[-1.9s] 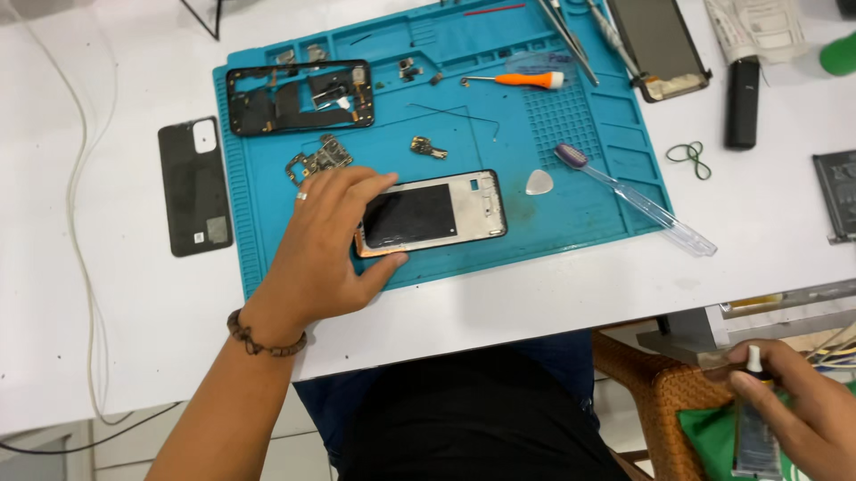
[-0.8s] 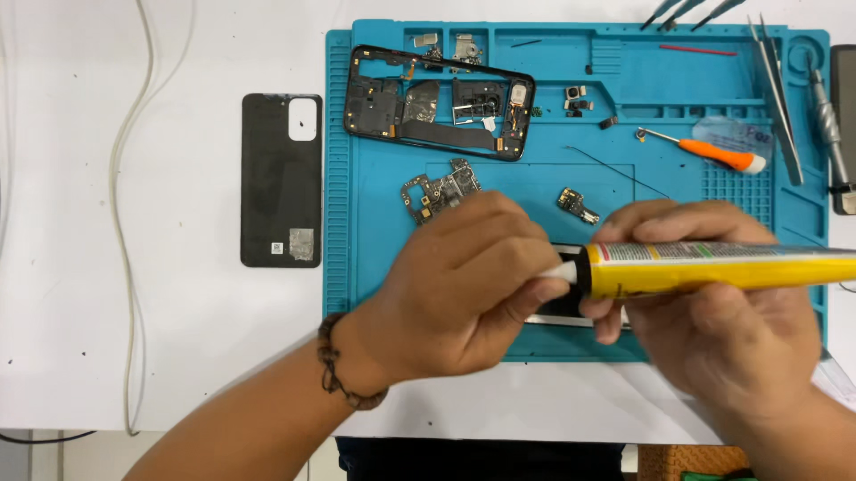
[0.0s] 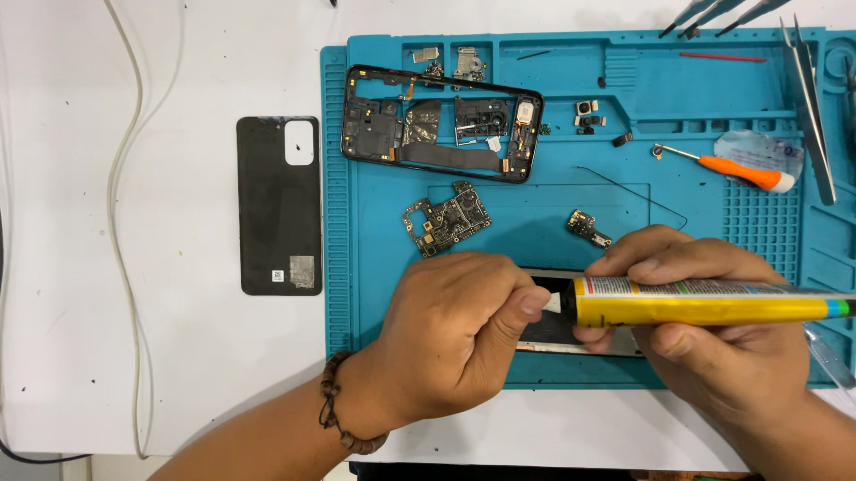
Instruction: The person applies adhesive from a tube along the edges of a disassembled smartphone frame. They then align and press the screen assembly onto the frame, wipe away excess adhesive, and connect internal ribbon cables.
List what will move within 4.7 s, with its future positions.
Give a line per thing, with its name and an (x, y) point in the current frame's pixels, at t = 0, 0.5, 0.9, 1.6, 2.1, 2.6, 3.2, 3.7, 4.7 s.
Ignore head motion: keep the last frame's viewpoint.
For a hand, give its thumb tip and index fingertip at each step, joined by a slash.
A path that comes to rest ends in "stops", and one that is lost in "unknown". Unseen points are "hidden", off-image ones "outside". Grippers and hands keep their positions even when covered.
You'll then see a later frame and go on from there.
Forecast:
yellow T-7000 glue tube: (706, 303) (719, 307) (715, 303) (763, 293) (798, 259) (789, 257) outside (832, 310) (778, 324)
small white glue cap: (551, 303) (556, 311) (552, 316) (557, 320) (426, 201) (415, 205) (402, 210) stops
silver and black phone display frame with copper edge: (562, 322) (562, 322) (562, 322) (562, 322) (562, 322) (562, 322) (586, 313) (567, 353) (537, 377)
left hand: (537, 294)/(519, 316) (542, 300)/(506, 336) (536, 299)/(516, 348) (553, 325)/(519, 345) (416, 212)/(403, 225) (495, 291)/(505, 211) (569, 406)/(570, 251) (558, 391)/(584, 224) (514, 300)/(593, 249)
right hand: (658, 331)/(639, 274) (678, 324)/(650, 282) (689, 321)/(654, 277) (691, 324)/(670, 274) (753, 280)/(716, 229) (767, 274)/(734, 212) (821, 299)/(818, 227) (763, 334)/(763, 256) (692, 337)/(711, 277)

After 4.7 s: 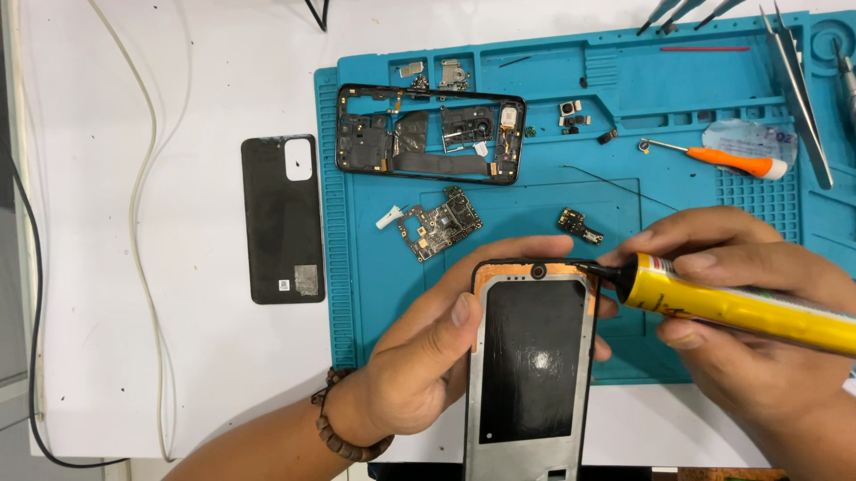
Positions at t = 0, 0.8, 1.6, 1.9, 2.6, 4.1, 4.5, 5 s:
yellow T-7000 glue tube: (746, 310) (739, 306) (747, 290) (743, 292) (738, 297) (621, 288) (613, 280) (612, 289)
silver and black phone display frame with copper edge: (531, 374) (535, 375) (535, 376) (532, 374) (532, 370) (498, 338) (493, 334) (492, 334)
left hand: (477, 295)/(566, 246) (478, 298)/(564, 245) (479, 305)/(563, 250) (474, 304)/(555, 245) (480, 297)/(550, 243) (494, 276)/(501, 232) (487, 274)/(493, 227) (486, 272)/(489, 225)
right hand: (668, 327)/(680, 266) (657, 312)/(668, 263) (671, 289)/(681, 249) (673, 299)/(678, 253) (658, 298)/(667, 254) (544, 290)/(545, 246) (530, 278)/(536, 240) (536, 282)/(532, 243)

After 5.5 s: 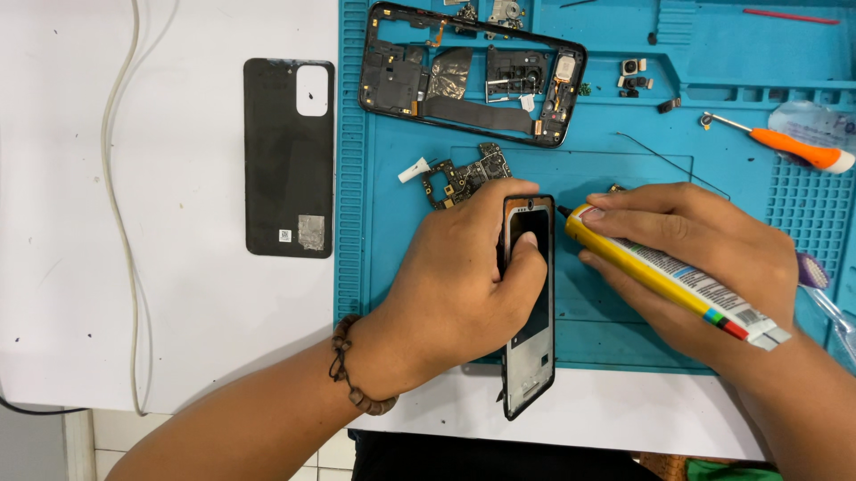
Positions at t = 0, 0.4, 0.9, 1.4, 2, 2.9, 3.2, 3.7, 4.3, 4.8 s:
yellow T-7000 glue tube: (671, 277) (665, 288) (664, 304) (658, 321) (660, 336) (659, 369) (659, 371) (662, 386) (663, 394) (660, 384)
left hand: (531, 236)/(537, 190) (531, 236)/(536, 188) (531, 236)/(538, 194) (532, 234)/(535, 190) (531, 236)/(538, 194) (534, 235)/(537, 192) (532, 236)/(535, 191) (530, 235)/(537, 189) (527, 233)/(537, 191) (524, 220)/(538, 178)
right hand: (584, 260)/(586, 217) (584, 277)/(583, 228) (584, 287)/(578, 243) (617, 299)/(581, 251) (618, 319)/(577, 266) (618, 348)/(568, 289) (621, 343)/(572, 296) (618, 368)/(566, 307) (619, 369)/(562, 321) (612, 375)/(558, 305)

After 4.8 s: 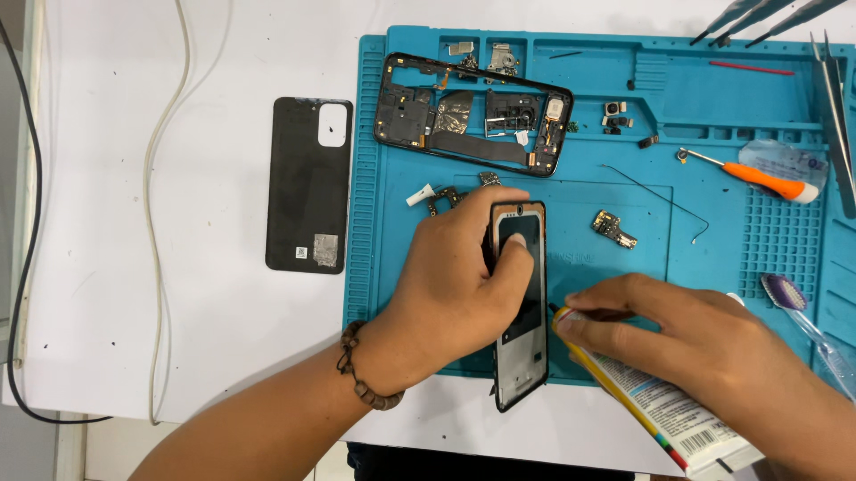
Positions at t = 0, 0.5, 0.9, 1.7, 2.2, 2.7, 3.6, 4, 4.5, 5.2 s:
yellow T-7000 glue tube: (647, 394) (626, 359) (629, 364) (638, 401) (644, 415) (644, 426) (730, 370) (795, 314) (703, 293) (706, 274)
silver and black phone display frame with copper edge: (520, 305) (514, 275) (511, 274) (509, 275) (510, 275) (509, 274) (510, 267) (525, 270) (508, 230) (544, 228)
left hand: (518, 238)/(531, 202) (526, 221)/(515, 167) (515, 236)/(506, 166) (512, 238)/(504, 167) (513, 238)/(505, 166) (512, 238)/(504, 166) (512, 237)/(497, 163) (535, 246)/(516, 170) (564, 258)/(466, 124) (571, 307)/(498, 101)
right hand: (604, 388)/(551, 319) (594, 329)/(550, 293) (600, 340)/(554, 296) (600, 390)/(545, 325) (602, 404)/(544, 341) (601, 432)/(540, 358) (621, 380)/(606, 331) (678, 301)/(687, 249) (613, 299)/(617, 248) (621, 264)/(621, 225)

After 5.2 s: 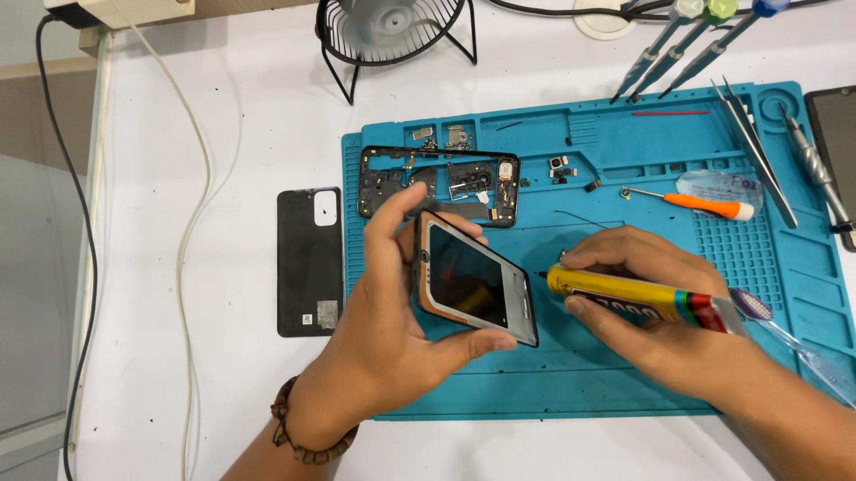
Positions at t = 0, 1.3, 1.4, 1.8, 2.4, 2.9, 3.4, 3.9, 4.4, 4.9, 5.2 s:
yellow T-7000 glue tube: (639, 299) (604, 307) (605, 307) (610, 317) (621, 335) (629, 345) (638, 358) (641, 365) (643, 359) (721, 283) (787, 271)
silver and black phone display frame with copper edge: (475, 281) (443, 311) (444, 313) (447, 314) (450, 317) (455, 316) (454, 317) (453, 318) (462, 320) (466, 303) (458, 296)
left hand: (507, 342)/(425, 189) (482, 359)/(403, 252) (484, 360)/(405, 253) (488, 361)/(408, 257) (491, 363)/(409, 257) (494, 364)/(408, 260) (496, 362)/(410, 262) (497, 364)/(412, 263) (503, 369)/(420, 268) (495, 356)/(418, 249) (436, 335)/(395, 243)
right hand: (568, 299)/(563, 265) (531, 307)/(535, 275) (533, 310)/(536, 274) (538, 316)/(540, 285) (546, 335)/(547, 297) (551, 342)/(550, 308) (558, 354)/(552, 324) (559, 362)/(555, 331) (560, 352)/(556, 334) (631, 288)/(629, 252) (685, 267)/(679, 217)

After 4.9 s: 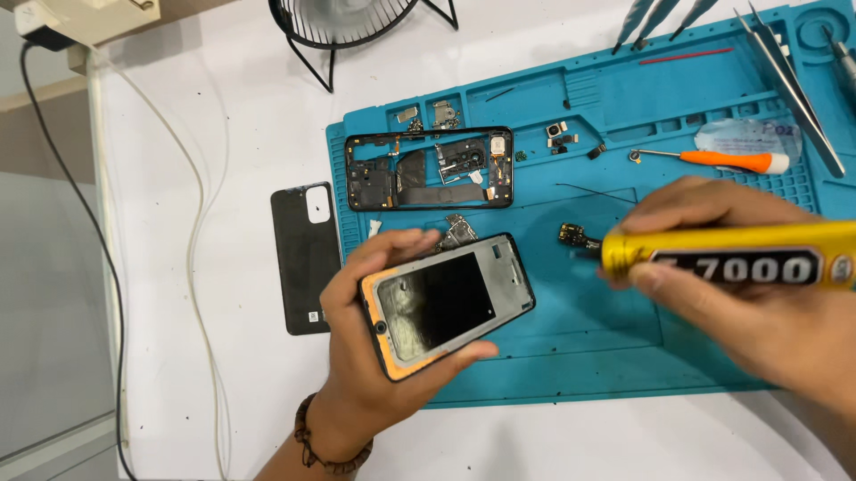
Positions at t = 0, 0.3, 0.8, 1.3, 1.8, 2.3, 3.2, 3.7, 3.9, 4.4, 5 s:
yellow T-7000 glue tube: (736, 258) (813, 242) (752, 274) (694, 288) (697, 308) (644, 305) (631, 299) (627, 307) (626, 313) (622, 333) (619, 361)
silver and black phone display frame with copper edge: (445, 303) (442, 293) (443, 371) (477, 358) (483, 355) (495, 358) (497, 349) stops
left hand: (483, 355)/(387, 252) (416, 339)/(375, 242) (434, 346)/(434, 324) (465, 371)/(449, 342) (475, 351)/(461, 312) (499, 335)/(474, 267) (499, 318)/(478, 263) stops
right hand: (632, 270)/(629, 229) (689, 245)/(681, 187) (628, 306)/(628, 247) (584, 304)/(573, 249) (585, 308)/(584, 258) (558, 306)/(558, 262) (549, 300)/(549, 256) (549, 302)/(545, 265) (550, 306)/(543, 270) (552, 320)/(546, 283) (558, 328)/(545, 303)

